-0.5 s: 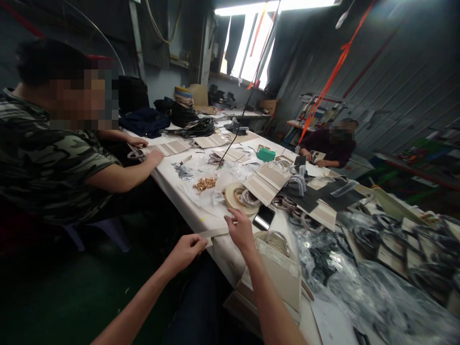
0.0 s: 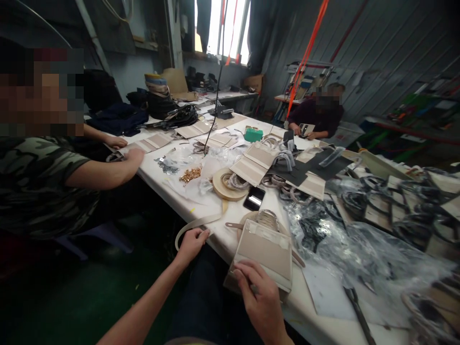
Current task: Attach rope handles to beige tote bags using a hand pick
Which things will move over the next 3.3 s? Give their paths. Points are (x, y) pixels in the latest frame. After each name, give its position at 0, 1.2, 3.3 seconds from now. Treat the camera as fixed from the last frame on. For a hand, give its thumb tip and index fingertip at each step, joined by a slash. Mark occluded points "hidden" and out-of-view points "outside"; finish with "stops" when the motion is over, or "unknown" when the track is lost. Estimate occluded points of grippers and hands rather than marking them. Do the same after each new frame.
beige tote bag panel with rope handles: (264, 254) (267, 257) (320, 283)
left hand: (210, 229)/(205, 242) (253, 256)/(245, 248) (270, 313)/(263, 301)
right hand: (240, 272)/(232, 267) (287, 263)/(282, 250) (394, 283)/(375, 269)

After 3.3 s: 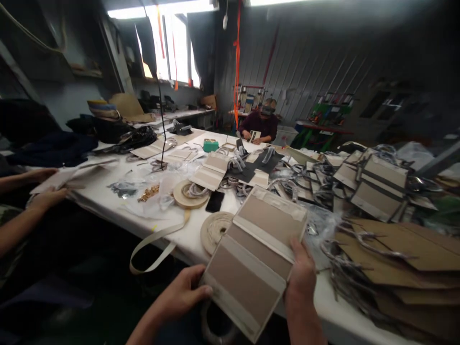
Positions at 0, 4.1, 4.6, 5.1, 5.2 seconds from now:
beige tote bag panel with rope handles: (255, 257) (341, 269) (328, 263) (362, 263) (375, 273)
right hand: (293, 237)/(290, 233) (354, 298)/(350, 285) (397, 261)/(413, 278) outside outside

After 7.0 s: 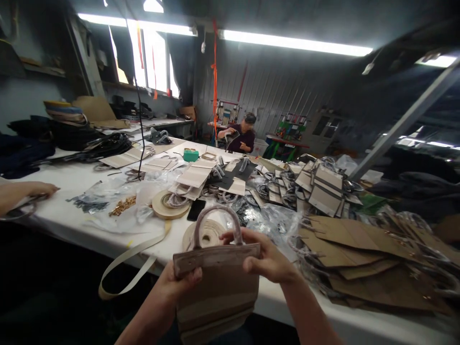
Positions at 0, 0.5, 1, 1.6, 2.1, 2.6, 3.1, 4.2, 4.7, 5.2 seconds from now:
beige tote bag panel with rope handles: (217, 292) (205, 300) (209, 296) (210, 295) (206, 302) (202, 302) (200, 302) (203, 299) (200, 298) (197, 301)
left hand: (203, 269)/(209, 258) (199, 275)/(207, 271) (197, 269)/(185, 241) (202, 280)/(208, 270) (197, 296)/(211, 291) (200, 285)/(207, 278) (197, 285)/(203, 283) (186, 296)/(192, 282) (185, 279)/(190, 275) (180, 281)/(188, 276)
right hand: (247, 270)/(226, 238) (217, 270)/(217, 266) (215, 269)/(215, 264) (219, 274)/(217, 268) (218, 282)/(218, 276) (212, 278)/(213, 272) (210, 282)/(208, 272) (210, 272)/(211, 265) (208, 272)/(210, 263) (227, 272)/(220, 284)

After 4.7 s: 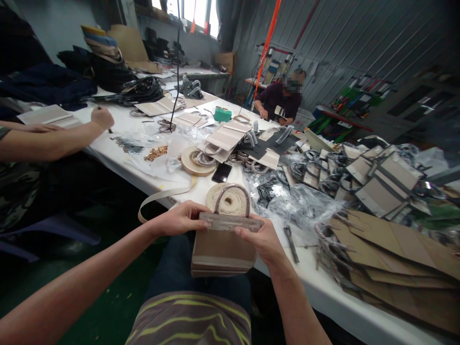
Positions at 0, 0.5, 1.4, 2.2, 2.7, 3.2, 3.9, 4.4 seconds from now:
beige tote bag panel with rope handles: (224, 247) (221, 249) (230, 238) (228, 246) (227, 227) (226, 219) (224, 225) (231, 219)
left hand: (213, 229)/(216, 227) (207, 229)/(213, 227) (214, 223)/(214, 215) (217, 231)/(220, 228) (225, 195)/(224, 195) (218, 193)/(217, 194) (216, 195)/(213, 192) (217, 201)/(211, 194)
right hand: (233, 229)/(234, 222) (254, 235)/(241, 241) (253, 234)/(250, 227) (249, 239)/(250, 229) (251, 203)/(251, 197) (239, 198)/(240, 195) (239, 193)/(241, 194) (247, 199)/(246, 199)

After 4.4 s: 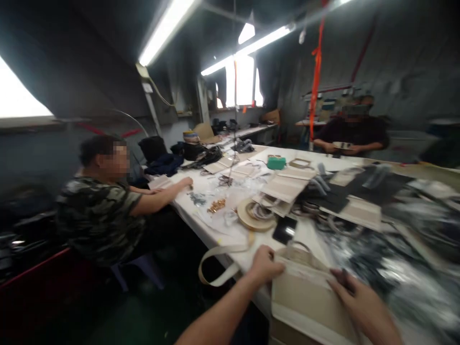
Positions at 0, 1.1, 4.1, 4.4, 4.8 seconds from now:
beige tote bag panel with rope handles: (309, 307) (299, 308) (305, 317) (302, 317) (301, 316)
left hand: (281, 268)/(272, 256) (286, 261)/(280, 256) (293, 258)/(290, 254) (280, 262)/(286, 261) (278, 261)/(286, 262)
right hand: (329, 277)/(329, 275) (327, 279)/(327, 268) (317, 287)/(310, 286) (317, 279)/(309, 276) (306, 267)/(299, 266)

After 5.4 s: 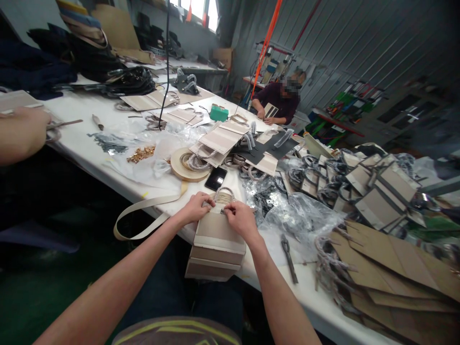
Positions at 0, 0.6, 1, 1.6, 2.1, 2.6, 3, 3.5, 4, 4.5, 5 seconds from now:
beige tote bag panel with rope handles: (218, 241) (218, 241) (216, 241) (214, 242) (214, 247) (214, 239) (217, 225) (217, 246) stops
left hand: (208, 207)/(214, 206) (208, 208)/(214, 206) (207, 208)/(214, 207) (213, 205)/(215, 199) (219, 211)/(220, 205) (221, 213)/(225, 206) (224, 205)/(224, 199) (239, 205)/(228, 202) (241, 199)/(222, 198) (232, 215)/(226, 212) (224, 218)/(223, 215)
right hand: (227, 210)/(224, 210) (228, 211)/(222, 211) (228, 210)/(225, 210) (232, 224)/(226, 223) (233, 226)/(228, 224) stops

